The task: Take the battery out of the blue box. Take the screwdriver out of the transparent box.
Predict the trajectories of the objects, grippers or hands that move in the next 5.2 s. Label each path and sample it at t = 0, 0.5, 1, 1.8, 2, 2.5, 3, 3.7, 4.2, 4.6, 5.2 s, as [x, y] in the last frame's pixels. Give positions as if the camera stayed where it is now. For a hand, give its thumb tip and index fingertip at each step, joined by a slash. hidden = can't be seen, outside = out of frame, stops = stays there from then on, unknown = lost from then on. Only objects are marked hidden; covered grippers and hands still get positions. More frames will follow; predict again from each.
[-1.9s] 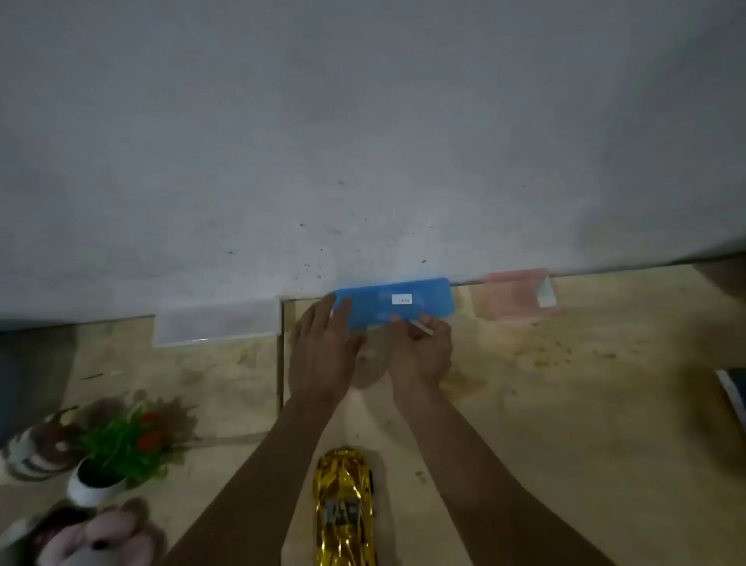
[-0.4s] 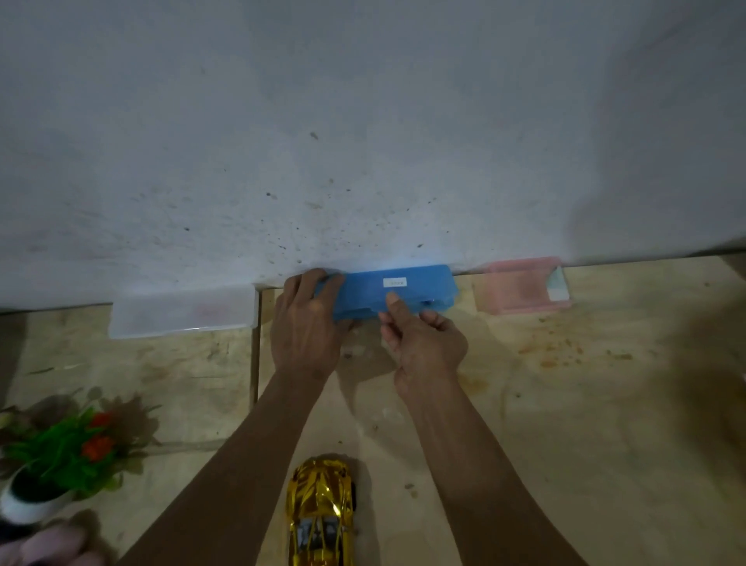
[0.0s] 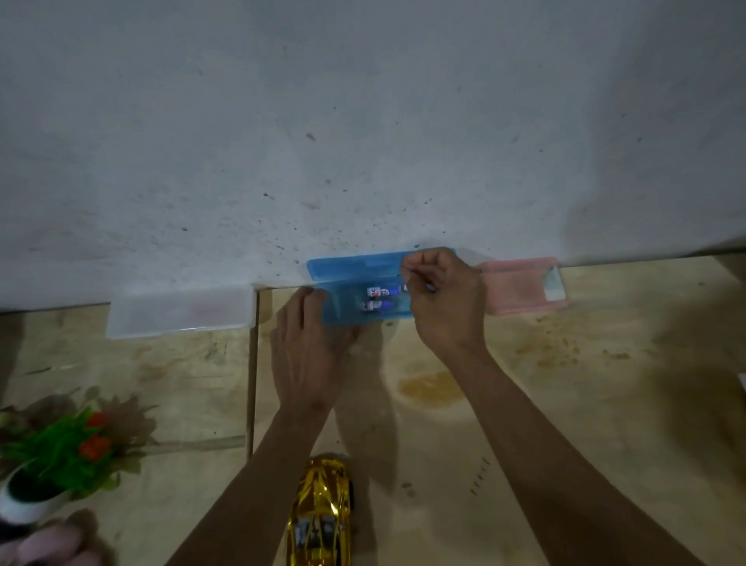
bunch of three blue batteries: [381, 299] [381, 299] [364, 308] [380, 314] [382, 322] [388, 341] [393, 358] stops
left hand: [359, 324]/[324, 297] [360, 313]/[320, 275] [339, 330]/[316, 281] [342, 326]/[319, 277] [348, 324]/[319, 280] [348, 323]/[318, 278] [350, 327]/[322, 287] [350, 319]/[331, 302] [345, 331]/[330, 304] [224, 360]/[210, 324] [142, 348]/[133, 312]
right hand: [411, 276]/[409, 265] [417, 304]/[403, 279] [367, 304]/[370, 303] [357, 303]/[384, 307] [349, 371]/[371, 363] [351, 379]/[362, 369] [423, 276]/[423, 248] [417, 311]/[414, 295] [414, 308]/[413, 301] [282, 353]/[274, 350] [166, 319]/[192, 330]

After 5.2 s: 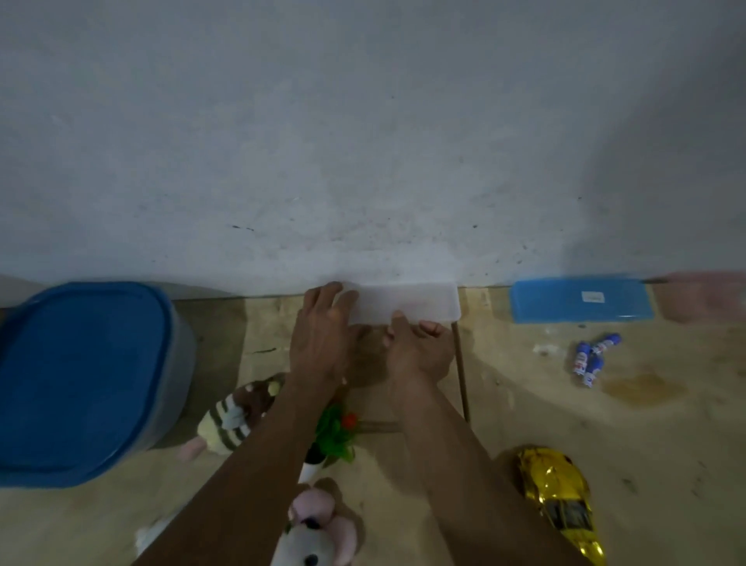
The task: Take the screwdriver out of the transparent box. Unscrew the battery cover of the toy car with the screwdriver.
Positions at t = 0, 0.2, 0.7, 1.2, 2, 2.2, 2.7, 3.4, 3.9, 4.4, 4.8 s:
red and clear screwdriver: hidden hidden hidden [388, 328] [381, 327] [379, 322] [525, 332] outside outside outside outside
gold toy car: [562, 505] [562, 505] [562, 505] [562, 505] [562, 505] [562, 505] [562, 505] [565, 516] [609, 561] outside outside
left hand: [355, 336]/[349, 303] [356, 334]/[347, 303] [359, 338]/[353, 303] [378, 346]/[332, 276] [370, 342]/[345, 301] [367, 342]/[344, 300] [375, 338]/[344, 307] [635, 555]/[553, 472] outside/[573, 497] outside outside
right hand: [390, 310]/[415, 322] [393, 319]/[414, 331] [397, 326]/[429, 335] [416, 289]/[425, 285] [389, 323]/[385, 324] [394, 320]/[383, 309] [523, 308]/[529, 268] outside outside outside outside

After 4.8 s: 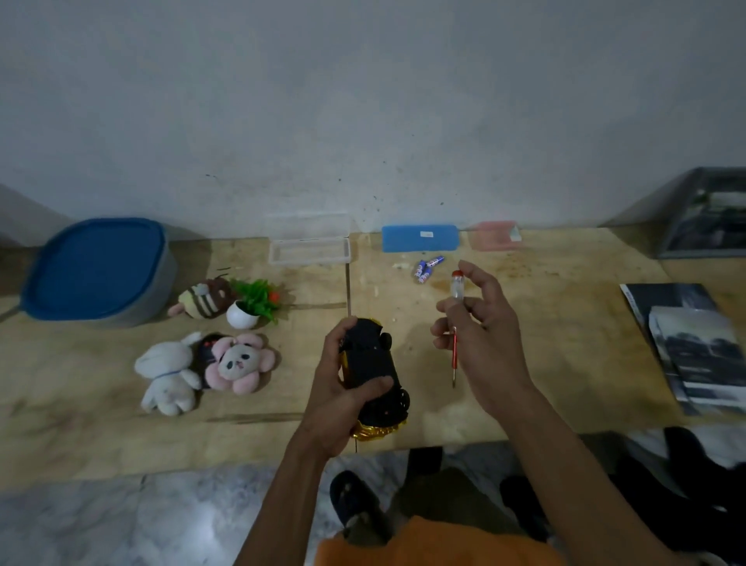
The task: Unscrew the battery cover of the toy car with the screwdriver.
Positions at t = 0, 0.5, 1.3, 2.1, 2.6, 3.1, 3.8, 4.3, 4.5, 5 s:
red and clear screwdriver: [456, 323] [463, 314] [603, 209] [593, 227] [604, 226] [609, 231] [609, 228] [619, 228] [615, 227] [604, 218]
gold toy car: [373, 378] [412, 390] [574, 276] [576, 293] [591, 293] [600, 301] [602, 310] [615, 310] [613, 310] [600, 306]
black battery cover: [373, 368] [402, 383] [509, 292] [508, 305] [515, 306] [520, 309] [524, 316] [530, 316] [529, 315] [523, 312]
left hand: [390, 385]/[363, 324] [425, 421]/[403, 336] [531, 337]/[495, 240] [539, 348]/[486, 252] [544, 343]/[495, 250] [549, 348]/[499, 253] [551, 359]/[505, 260] [560, 357]/[508, 259] [559, 357]/[508, 260] [548, 354]/[505, 257]
right hand: [448, 301]/[453, 264] [456, 290]/[463, 253] [597, 201]/[622, 167] [592, 216]/[612, 184] [606, 214]/[624, 183] [611, 219]/[631, 185] [591, 222]/[629, 162] [596, 224]/[637, 164] [599, 219]/[635, 156] [585, 212]/[620, 150]

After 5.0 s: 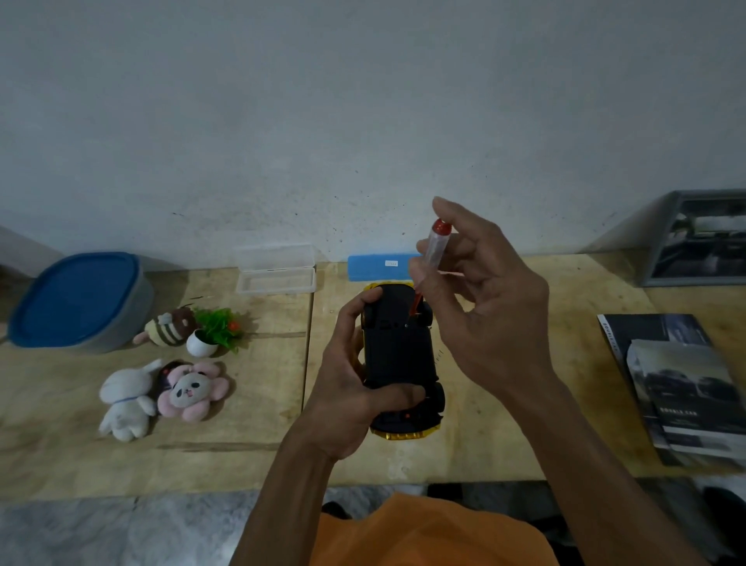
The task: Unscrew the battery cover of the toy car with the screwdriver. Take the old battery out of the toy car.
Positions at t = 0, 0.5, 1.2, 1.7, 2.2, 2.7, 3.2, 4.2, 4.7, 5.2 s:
red and clear screwdriver: [428, 267] [410, 265] [397, 319] [390, 309] [375, 311] [344, 337] [417, 316] [427, 345] [422, 362] [422, 362]
gold toy car: [401, 359] [391, 358] [374, 353] [366, 358] [339, 368] [298, 385] [318, 348] [351, 318] [357, 310] [341, 303]
black battery cover: [400, 355] [390, 352] [368, 348] [364, 353] [337, 359] [300, 377] [393, 339] [393, 358] stops
blue and white AA battery: hidden hidden hidden hidden hidden hidden [315, 333] [350, 305] [354, 297] [339, 291]
blue and white AA battery: hidden hidden hidden hidden hidden hidden [317, 342] [351, 314] [355, 306] [339, 302]
blue and white AA battery: hidden hidden hidden hidden hidden hidden [318, 352] [351, 322] [356, 316] [341, 313]
left hand: [420, 399]/[388, 298] [409, 397]/[378, 295] [395, 388]/[362, 290] [387, 392]/[356, 296] [358, 403]/[330, 307] [308, 421]/[297, 329] [335, 372]/[310, 307] [363, 338]/[346, 284] [370, 331]/[349, 275] [360, 332]/[333, 258]
right hand: [421, 260]/[445, 199] [403, 257]/[426, 194] [365, 314]/[355, 306] [358, 319]/[349, 316] [342, 330]/[336, 324] [312, 353]/[311, 347] [401, 326]/[401, 324] [428, 332]/[422, 331] [415, 300]/[418, 296] [360, 292]/[354, 281]

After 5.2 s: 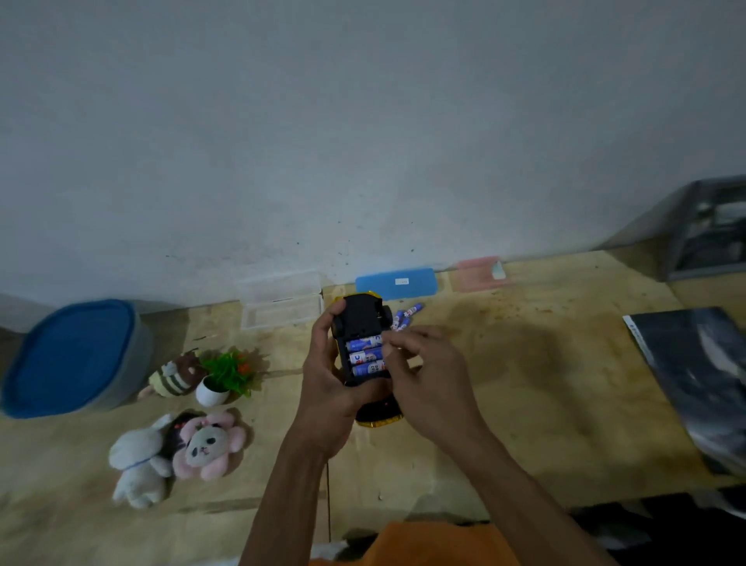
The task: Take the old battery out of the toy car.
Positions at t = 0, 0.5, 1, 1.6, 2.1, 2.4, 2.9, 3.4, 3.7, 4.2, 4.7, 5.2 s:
gold toy car: [368, 357] [343, 383] [350, 381] [363, 377] [366, 382] [368, 377] [350, 356] [341, 351] [342, 352] [339, 352] [341, 358] [346, 390]
blue and white AA battery: [365, 343] [335, 373] [337, 365] [400, 351] [402, 343] [404, 339] [406, 332] [394, 359] [395, 360] [397, 360] [375, 350] [439, 385]
blue and white AA battery: [366, 356] [337, 387] [340, 384] [356, 375] [358, 375] [351, 364] [397, 306] hidden hidden hidden hidden [439, 369]
blue and white AA battery: [369, 369] [339, 401] [344, 396] [361, 387] [363, 387] [364, 380] [345, 364] [337, 360] [339, 361] [337, 358] [333, 355] [439, 356]
left hand: [394, 389]/[353, 305] [365, 421]/[323, 334] [378, 419]/[335, 328] [381, 413]/[350, 322] [379, 418]/[356, 319] [379, 411]/[359, 317] [362, 390]/[331, 302] [359, 390]/[319, 298] [364, 391]/[319, 300] [360, 387]/[316, 302] [363, 392]/[323, 308] [358, 425]/[329, 348]
right hand: [389, 343]/[380, 329] [362, 371]/[355, 358] [327, 362]/[339, 355] [359, 348]/[355, 347] [351, 353]/[338, 362] [355, 355]/[348, 360] [392, 287]/[372, 291] [362, 345]/[350, 349] [362, 345]/[353, 364] [363, 343]/[352, 345] [330, 342]/[335, 340] [436, 329]/[420, 339]

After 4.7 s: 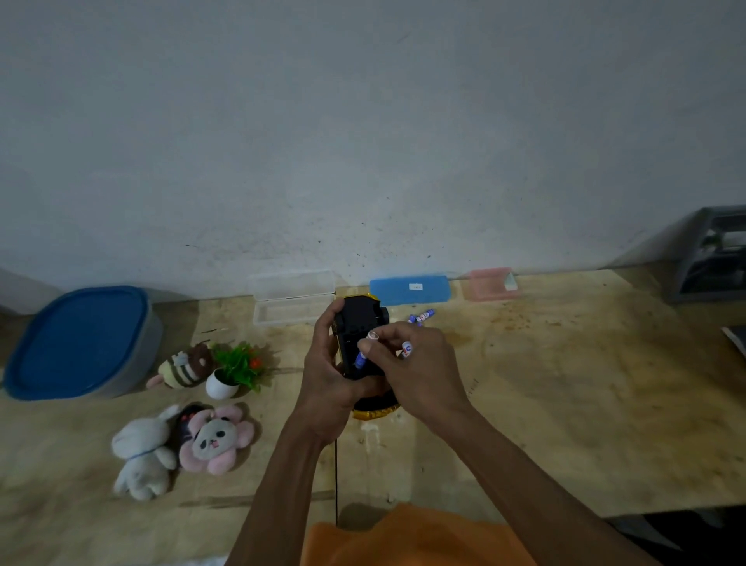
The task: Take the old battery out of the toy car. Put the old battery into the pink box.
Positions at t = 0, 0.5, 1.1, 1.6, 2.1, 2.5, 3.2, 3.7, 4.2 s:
gold toy car: [366, 355] [363, 390] [385, 394] [376, 395] [371, 390] stops
blue and white AA battery: [407, 348] [465, 386] [477, 408] [468, 399] hidden hidden hidden hidden hidden
blue and white AA battery: hidden [465, 371] [475, 395] [466, 387] hidden hidden hidden hidden hidden
blue and white AA battery: [365, 350] [465, 358] [473, 384] [464, 376] [510, 389] [538, 302] [516, 299] [526, 285] [502, 279]
left hand: [391, 388]/[353, 303] [378, 424]/[350, 346] [399, 422]/[380, 357] [394, 425]/[373, 357] [398, 370]/[375, 332] [484, 312]/[468, 297] [490, 299]/[473, 280] [489, 285]/[477, 269] [482, 293]/[476, 274]
right hand: [363, 337]/[367, 335] [463, 331]/[446, 340] [464, 355]/[456, 368] [456, 348]/[446, 359] [504, 337]/[498, 352] [521, 294]/[520, 303] [500, 287]/[508, 302] [512, 284]/[507, 282] [498, 289]/[489, 281]

